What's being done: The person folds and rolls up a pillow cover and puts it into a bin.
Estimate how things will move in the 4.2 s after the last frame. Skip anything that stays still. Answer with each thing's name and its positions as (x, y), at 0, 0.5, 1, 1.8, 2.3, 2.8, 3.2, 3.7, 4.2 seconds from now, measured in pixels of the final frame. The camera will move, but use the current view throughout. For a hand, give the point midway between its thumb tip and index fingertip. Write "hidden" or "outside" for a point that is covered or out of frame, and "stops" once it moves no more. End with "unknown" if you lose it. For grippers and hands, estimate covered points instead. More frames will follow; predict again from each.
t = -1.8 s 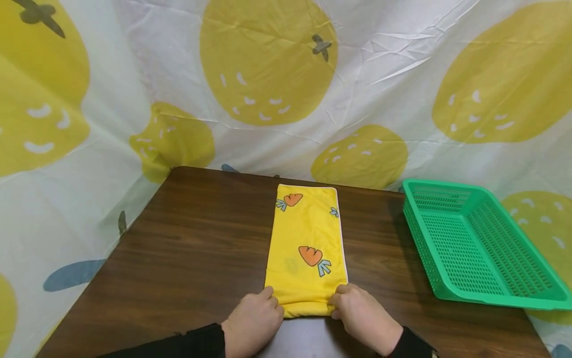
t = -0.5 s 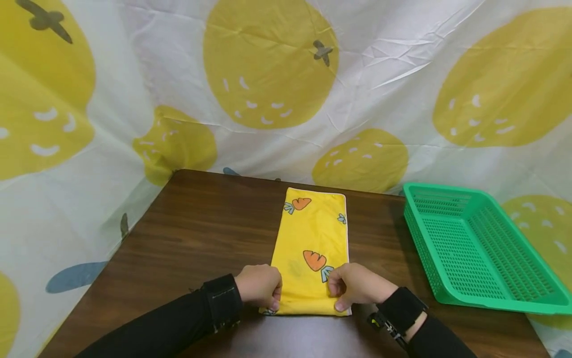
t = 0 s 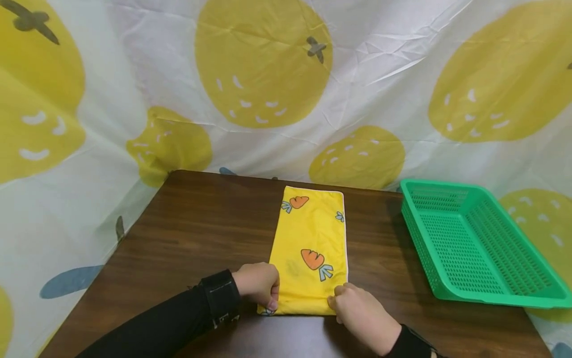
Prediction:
left hand: (270, 297) (268, 308) (264, 304) (267, 292) (268, 283) (267, 296) (270, 299) (268, 292) (271, 283)
right hand: (330, 304) (327, 304) (327, 303) (324, 289) (326, 289) (328, 289) (326, 289) stops

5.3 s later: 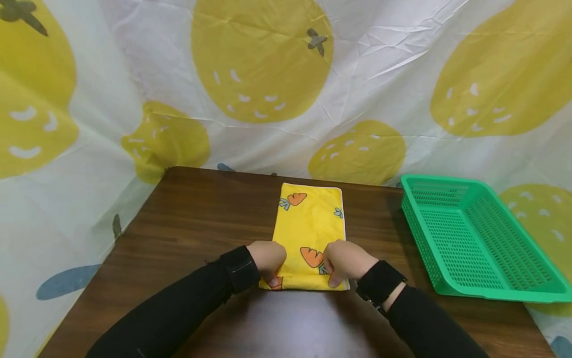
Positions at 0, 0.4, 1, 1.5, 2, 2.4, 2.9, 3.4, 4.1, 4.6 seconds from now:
left hand: (270, 272) (271, 270) (274, 282) (273, 271) (278, 265) (274, 265) (272, 262) (276, 260) (275, 265) (274, 268)

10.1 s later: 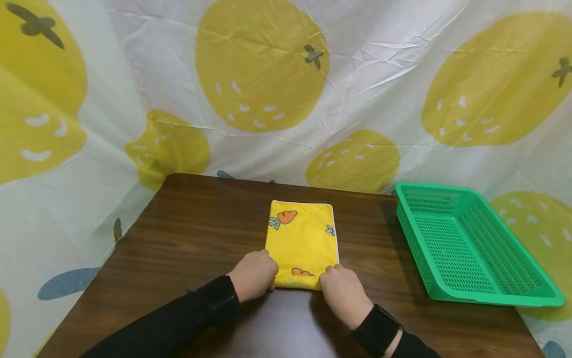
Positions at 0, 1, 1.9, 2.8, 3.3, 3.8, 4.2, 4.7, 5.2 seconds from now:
right hand: (320, 275) (316, 289) (315, 283) (317, 283) (317, 281) (317, 280) (315, 282) (317, 276) (317, 274)

